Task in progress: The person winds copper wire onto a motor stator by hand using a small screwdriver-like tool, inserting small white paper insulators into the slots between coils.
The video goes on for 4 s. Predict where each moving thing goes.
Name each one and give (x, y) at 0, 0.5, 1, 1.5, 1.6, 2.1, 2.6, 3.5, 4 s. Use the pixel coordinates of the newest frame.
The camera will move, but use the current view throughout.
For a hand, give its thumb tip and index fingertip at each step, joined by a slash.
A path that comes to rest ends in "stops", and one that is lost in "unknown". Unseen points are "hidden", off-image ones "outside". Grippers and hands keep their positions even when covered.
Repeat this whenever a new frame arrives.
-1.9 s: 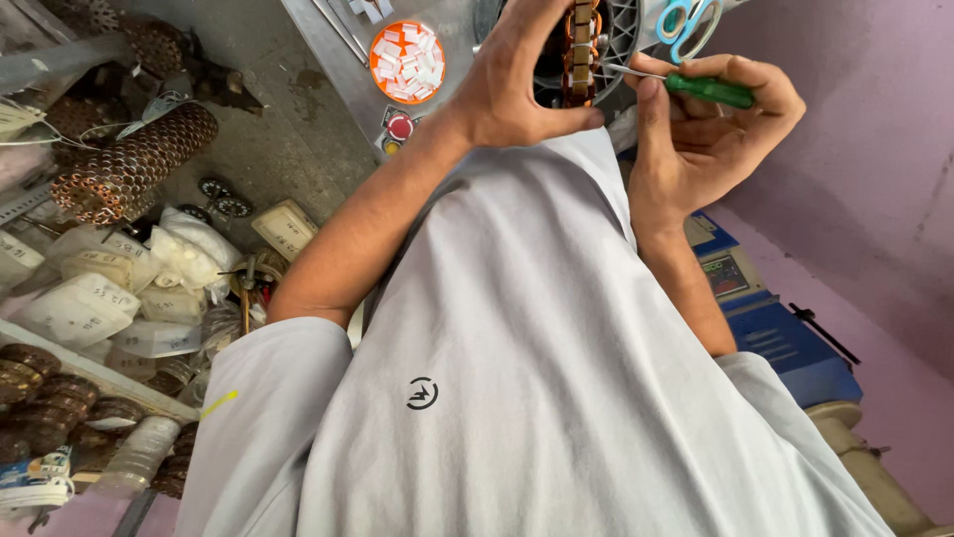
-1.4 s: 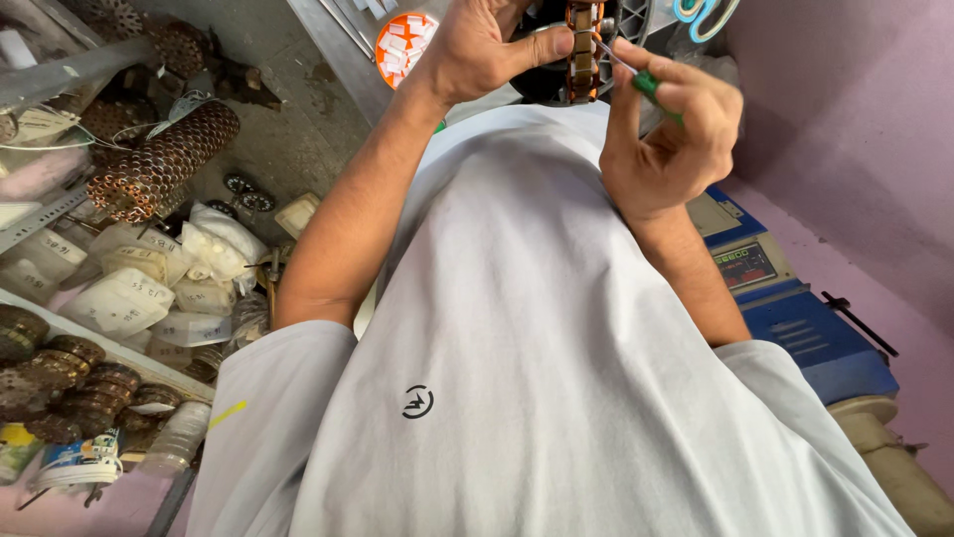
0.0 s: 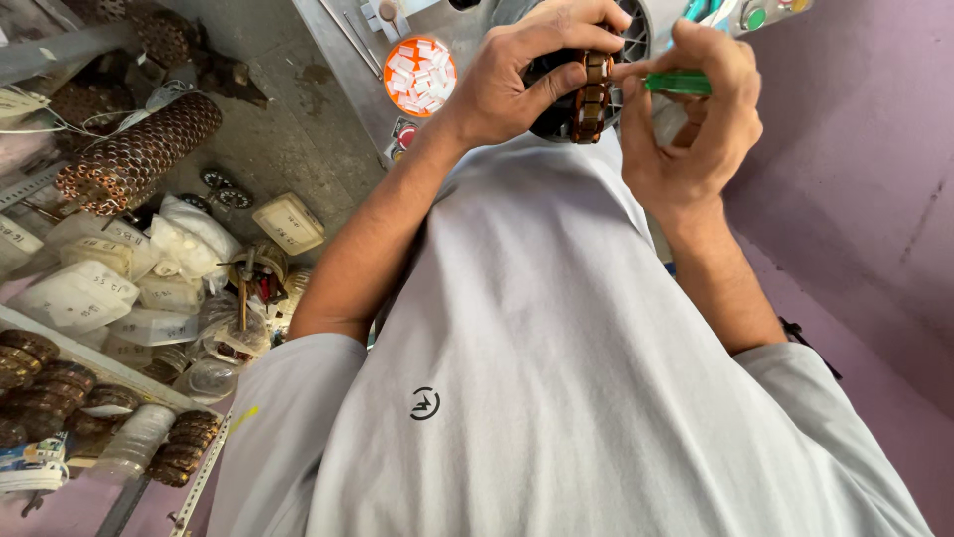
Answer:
green-handled screwdriver: (662, 82) (792, 54) (719, 62) (622, 113) (603, 123) (613, 134) (609, 124) (613, 120) (606, 126)
copper-wound stator with shaft: (593, 82) (579, 42) stops
small white paper insulator: hidden hidden hidden (457, 70) (510, 98) (551, 119) (549, 118) (549, 105) (557, 112)
left hand: (592, 75)/(612, 41) (399, 73)/(389, 54) (411, 74)/(402, 70) (452, 67)/(444, 59) (504, 101)/(494, 87) (544, 120)/(536, 110) (548, 121)/(539, 111) (504, 107)/(495, 72) (547, 115)/(542, 102)
right hand: (638, 62)/(694, 19) (749, 50)/(866, 18) (683, 78)/(763, 23) (606, 104)/(587, 89) (556, 123)/(554, 96) (560, 115)/(574, 109) (553, 119)/(572, 105) (562, 101)/(571, 93) (570, 104)/(577, 101)

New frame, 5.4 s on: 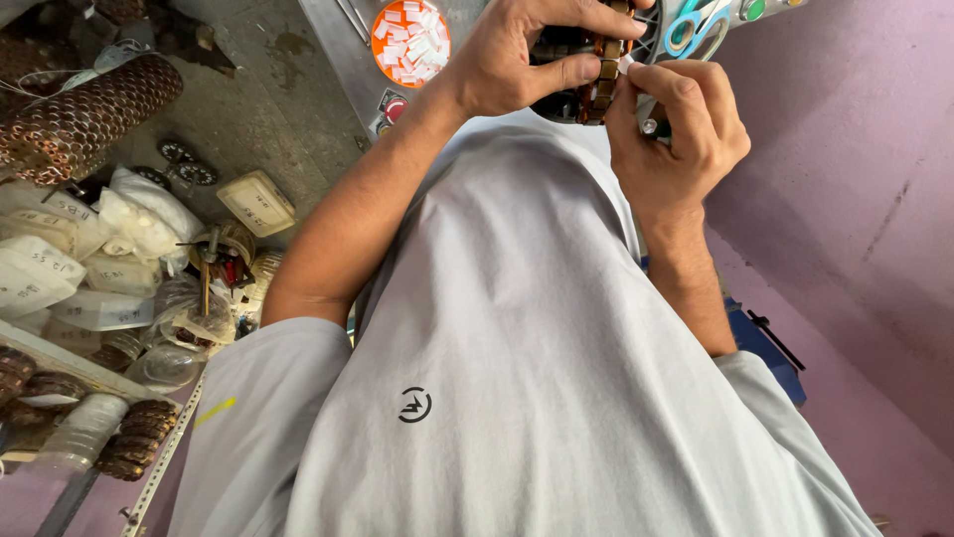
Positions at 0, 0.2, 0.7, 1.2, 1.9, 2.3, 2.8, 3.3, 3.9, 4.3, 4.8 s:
green-handled screwdriver: (651, 124) (652, 109) (701, 63) (698, 44) (747, 60) (716, 99) (694, 110) (685, 112) (743, 51) (698, 77) (787, 63)
copper-wound stator with shaft: (607, 63) (601, 64) (597, 74) (604, 78) (613, 64) (618, 48) (624, 53) (630, 56) (629, 63) (625, 59) (626, 27)
left hand: (599, 66)/(631, 30) (602, 50)/(629, 28) (597, 83)/(623, 30) (599, 88)/(627, 17) (603, 118)/outside (605, 55)/outside (618, 55)/(645, 7) (623, 67)/(652, 19) (627, 54)/(657, 21) (627, 55)/(653, 19) (421, 65)/(410, 43)
right hand: (625, 68)/(637, 70) (625, 73)/(629, 68) (626, 68)/(641, 54) (610, 61)/(639, 53) (762, 48)/(789, 26) (689, 82)/(777, 97) (670, 98)/(748, 120) (665, 100)/(719, 127) (705, 37)/(800, 27) (673, 58)/(734, 44) (782, 34)/(848, 18)

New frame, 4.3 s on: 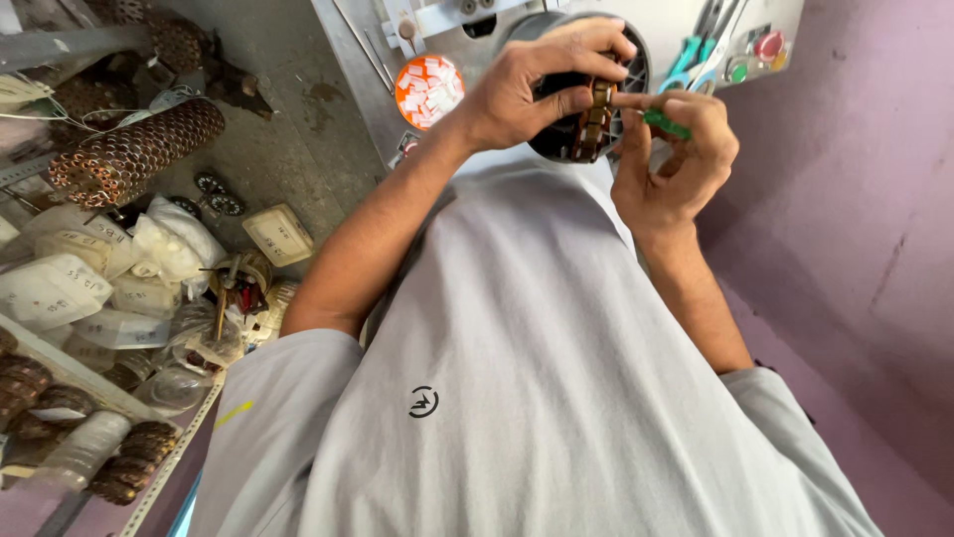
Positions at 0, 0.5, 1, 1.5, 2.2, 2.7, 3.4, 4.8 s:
green-handled screwdriver: (656, 119) (736, 111) (722, 126) (627, 159) (624, 161) (645, 147) (617, 136) (648, 91)
copper-wound stator with shaft: (598, 104) (599, 79) (599, 79) (599, 79) (599, 79) (587, 93) (571, 103) (583, 89)
small white paper insulator: hidden hidden (427, 91) (565, 146) (582, 155) (610, 102) (588, 102) hidden
left hand: (599, 101)/(619, 72) (426, 108)/(417, 89) (427, 96)/(417, 92) (555, 158)/(552, 152) (581, 150)/(576, 149) (570, 97)/(587, 37) (573, 91)/(599, 69) (569, 145)/(611, 26)
right hand: (637, 104)/(682, 93) (729, 86)/(784, 74) (732, 98)/(752, 81) (567, 146)/(580, 136) (588, 148)/(601, 142) (614, 111)/(625, 105) (595, 113)/(595, 111) (602, 91)/(623, 52)

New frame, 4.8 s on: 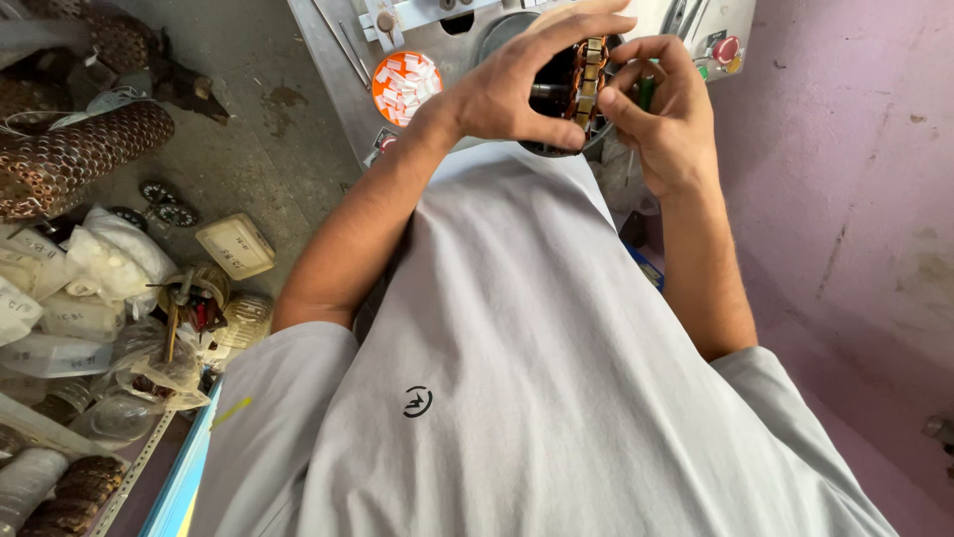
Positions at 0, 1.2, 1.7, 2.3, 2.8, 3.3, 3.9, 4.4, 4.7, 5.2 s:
green-handled screwdriver: (645, 91) (653, 117) (687, 95) (655, 102) (693, 173) (666, 212) (667, 177) (673, 171) (690, 148) (693, 110)
copper-wound stator with shaft: (587, 87) (614, 96) (603, 97) (596, 106) (658, 87) (658, 87) (658, 87) (658, 87) (658, 87) (647, 59)
small white paper insulator: hidden hidden hidden hidden hidden hidden (584, 139) (624, 166) (646, 130) (657, 64)
left hand: (569, 143)/(614, 27) (594, 106)/(618, 65) (595, 92)/(619, 61) (594, 86)/(608, 51) (511, 94)/(491, 95) (488, 98)/(487, 100) (573, 144)/(574, 124) (614, 168)/(609, 156) (630, 140)/(628, 122) (612, 79)/(671, 25)
right hand: (602, 90)/(622, 54) (633, 104)/(669, 125) (661, 80)/(733, 82) (634, 92)/(668, 93) (718, 135)/(729, 85) (665, 180)/(667, 141) (609, 174)/(620, 146) (641, 161)/(642, 156) (656, 136)/(664, 122) (655, 75)/(672, 65)

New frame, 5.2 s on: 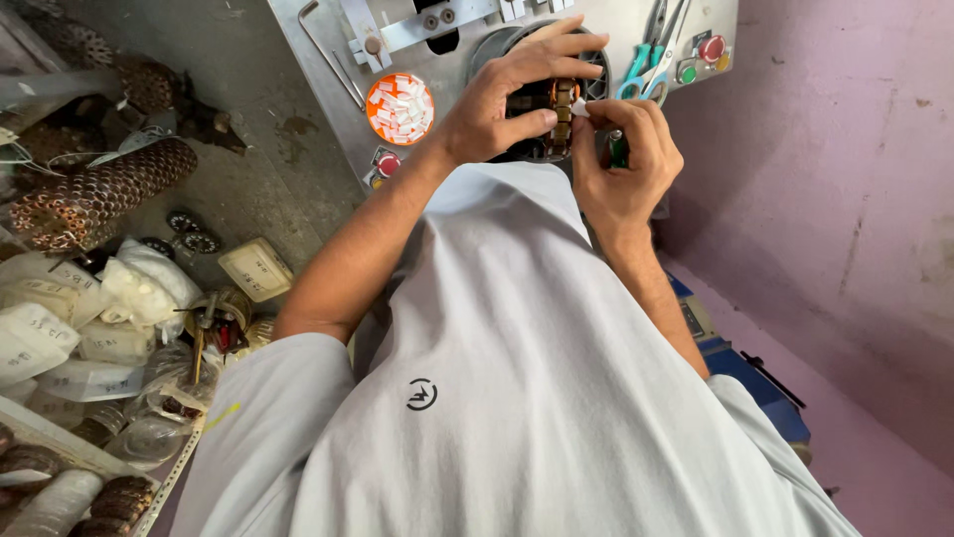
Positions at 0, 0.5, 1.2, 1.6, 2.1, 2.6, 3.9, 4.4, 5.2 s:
green-handled screwdriver: (617, 148) (595, 140) (641, 71) (641, 75) (626, 81) (659, 82) (610, 75) (635, 57) (622, 48)
copper-wound stator with shaft: (565, 107) (559, 81) (562, 82) (565, 91) (565, 95) (557, 77) (557, 84) (564, 89) (564, 95)
small white paper insulator: (580, 109) (576, 90) (586, 91) (588, 100) hidden hidden hidden hidden hidden
left hand: (544, 123)/(589, 74) (552, 99)/(583, 56) (558, 107)/(579, 53) (561, 118)/(587, 56) (550, 102)/(580, 58) (552, 139)/outside (556, 87)/(575, 48) (559, 78)/(584, 49) (561, 77)/(583, 31)
right hand: (581, 118)/(591, 110) (581, 96)/(583, 87) (589, 88)/(601, 81) (585, 96)/(601, 91) (577, 91)/(599, 74) (678, 70)/(701, 60) (587, 72)/(633, 79) (610, 51)/(688, 18) (610, 50)/outside

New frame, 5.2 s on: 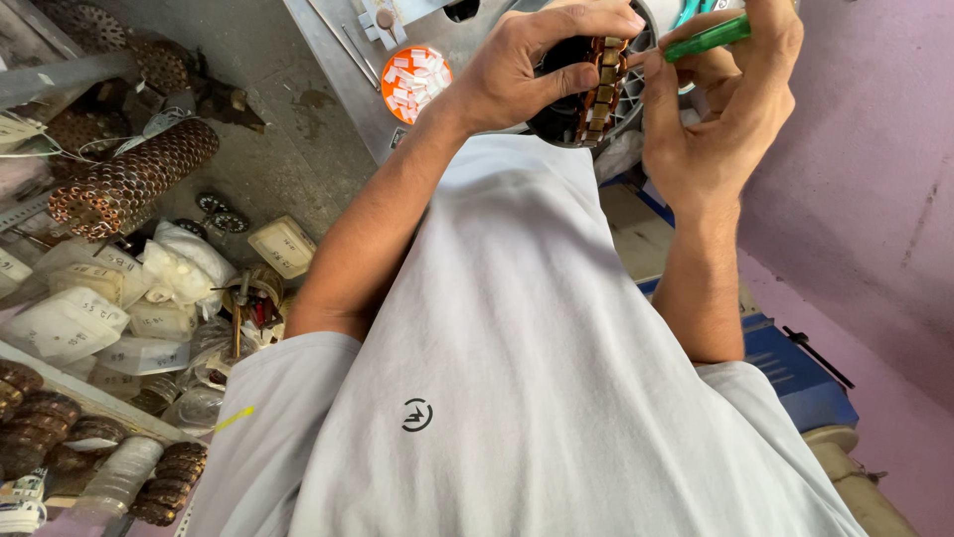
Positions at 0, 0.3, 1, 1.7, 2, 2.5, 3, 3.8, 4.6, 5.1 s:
green-handled screwdriver: (681, 49) (708, 28) (710, 51) (724, 148) (676, 171) (658, 211) (649, 204) (646, 160) (667, 141) (648, 145)
copper-wound stator with shaft: (604, 85) (606, 78) (601, 80) (615, 58) (615, 58) (615, 58) (615, 58) (615, 58) (601, 78) (599, 91)
small white paper insulator: hidden hidden hidden hidden hidden (508, 111) (592, 172) (598, 143) (631, 87) (621, 88)
left hand: (604, 76)/(630, 21) (604, 74)/(626, 9) (602, 77)/(624, 5) (432, 95)/(426, 82) (429, 95)/(422, 88) (502, 110)/(507, 100) (580, 171)/(578, 160) (590, 145)/(591, 131) (591, 72)/(621, 12) (595, 74)/(633, 48)
right hand: (663, 45)/outside (683, 33)/outside (663, 63)/(725, 52) (741, 93)/(726, 87) (688, 121)/(671, 117) (622, 181)/(615, 166) (592, 177)/(607, 168) (603, 145)/(615, 136) (632, 92)/(648, 90) (620, 93)/(633, 93)

